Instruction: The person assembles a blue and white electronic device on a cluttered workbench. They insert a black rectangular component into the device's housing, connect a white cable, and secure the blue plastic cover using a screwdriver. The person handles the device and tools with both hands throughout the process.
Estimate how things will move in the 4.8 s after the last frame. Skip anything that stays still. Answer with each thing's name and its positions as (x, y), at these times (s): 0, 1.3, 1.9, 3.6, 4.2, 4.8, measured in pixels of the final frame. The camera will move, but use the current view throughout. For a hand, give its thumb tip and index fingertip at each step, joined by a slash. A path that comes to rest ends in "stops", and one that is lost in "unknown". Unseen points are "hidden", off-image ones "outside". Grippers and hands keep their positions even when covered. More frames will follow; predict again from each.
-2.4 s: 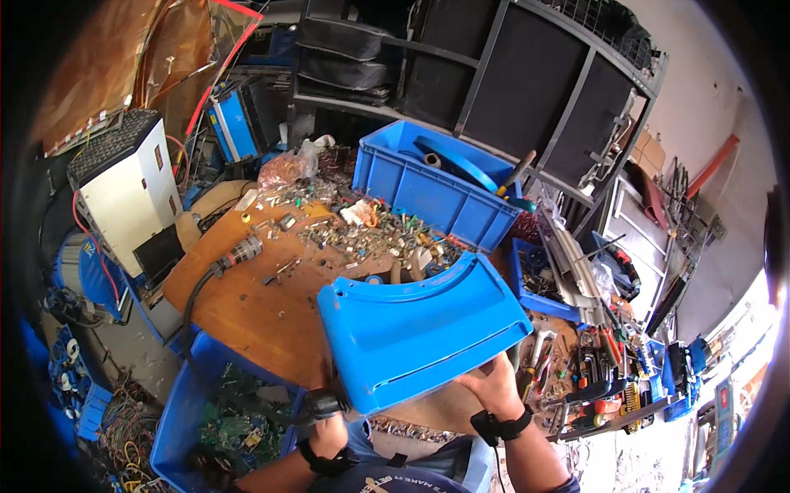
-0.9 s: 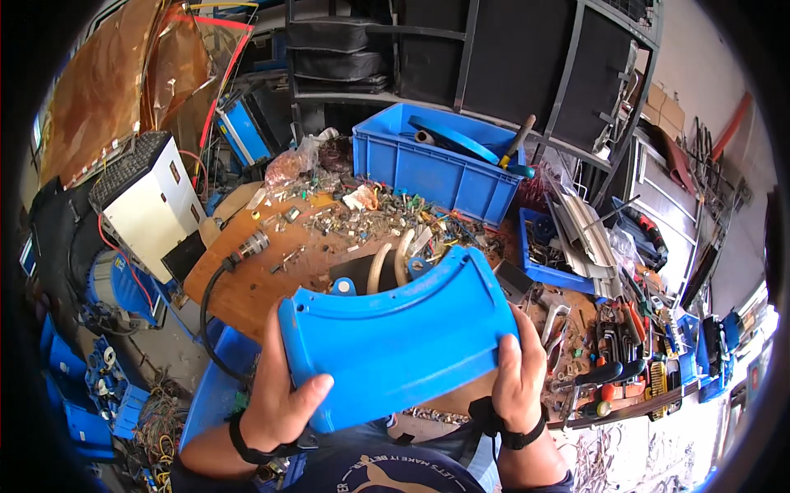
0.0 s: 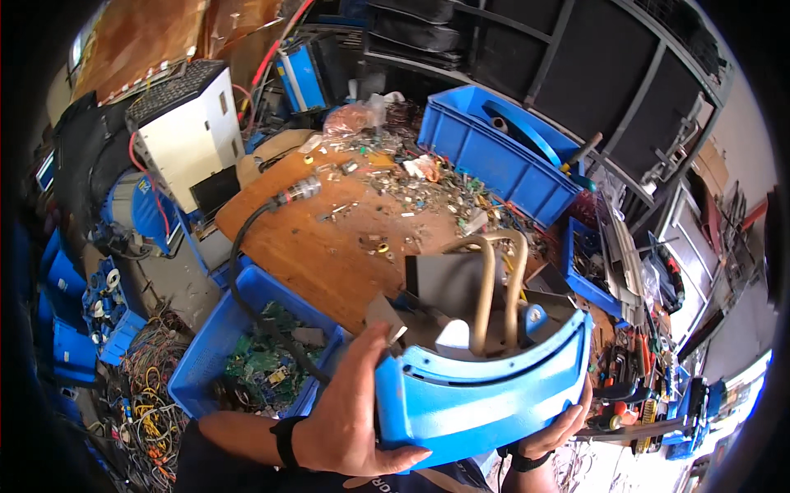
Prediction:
blue and grey device housing with cable: (479, 370) (450, 284) (455, 264) (447, 245) stops
left hand: (423, 454)/(372, 334) (391, 364)/(348, 278) (400, 300)/(363, 216) (377, 259)/(349, 215) (304, 276)/(300, 255) (343, 293)/(335, 262)
right hand: (578, 408)/(578, 367) (560, 273)/(555, 261) (564, 265)/(560, 255) (518, 398)/(524, 394) (549, 351)/(545, 357) (554, 330)/(560, 330)

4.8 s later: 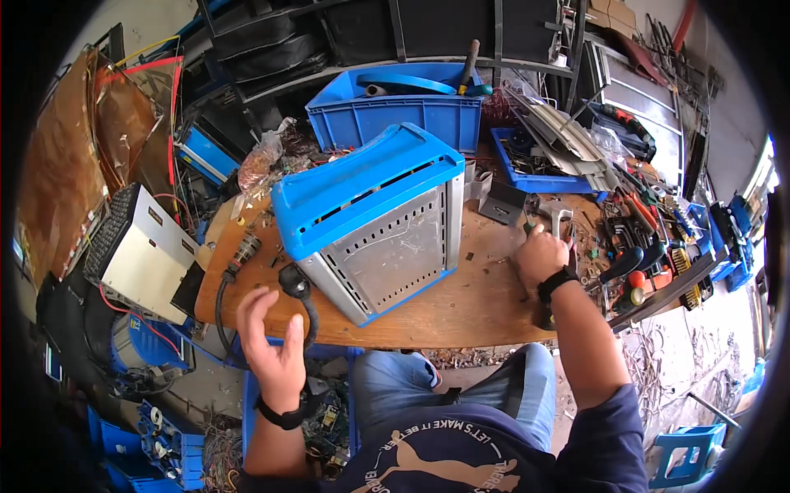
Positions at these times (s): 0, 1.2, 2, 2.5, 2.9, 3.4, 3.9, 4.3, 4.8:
green-handled screwdriver: (528, 230) (516, 252) (516, 253) (514, 254) (511, 254) (513, 257) (513, 257) (514, 252) (507, 248)
left hand: (294, 316)/(272, 295) (377, 219)/(368, 184) (397, 198)/(393, 158) (396, 196)/(393, 158) (400, 198)/(394, 159) (399, 198)/(393, 158) (399, 198)/(393, 157) (399, 198)/(395, 158) (403, 205)/(398, 158)
right hand: (533, 240)/(540, 236) (527, 287)/(530, 260) (523, 289)/(533, 259) (519, 292)/(533, 260) (516, 297)/(530, 260) (518, 296)/(534, 261) (514, 298)/(532, 263) (544, 267)/(520, 281) (540, 265)/(516, 284)

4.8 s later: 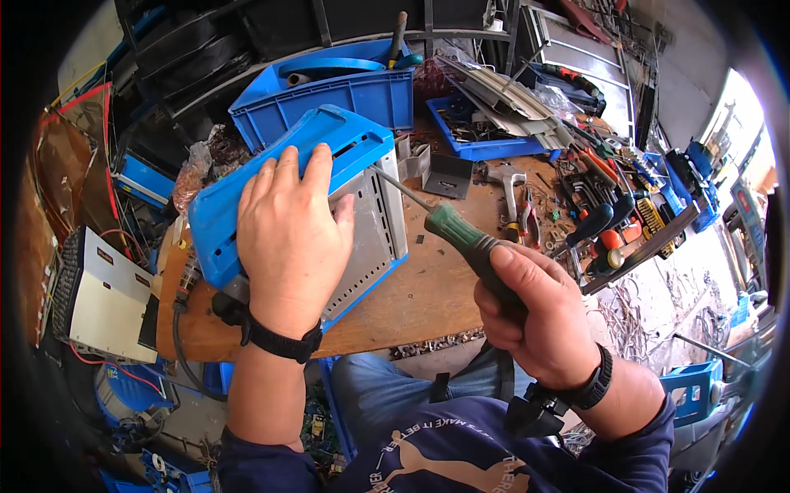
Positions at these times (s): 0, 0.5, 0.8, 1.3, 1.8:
left hand: (331, 198)/(317, 146) (333, 199)/(315, 148) (344, 190)/(319, 147) (459, 240)/(502, 238) (446, 258)/(500, 240)
right hand: (502, 245)/(476, 269) (464, 307)/(475, 233) (461, 279)/(482, 231) (477, 293)/(483, 223) (485, 303)/(512, 252)

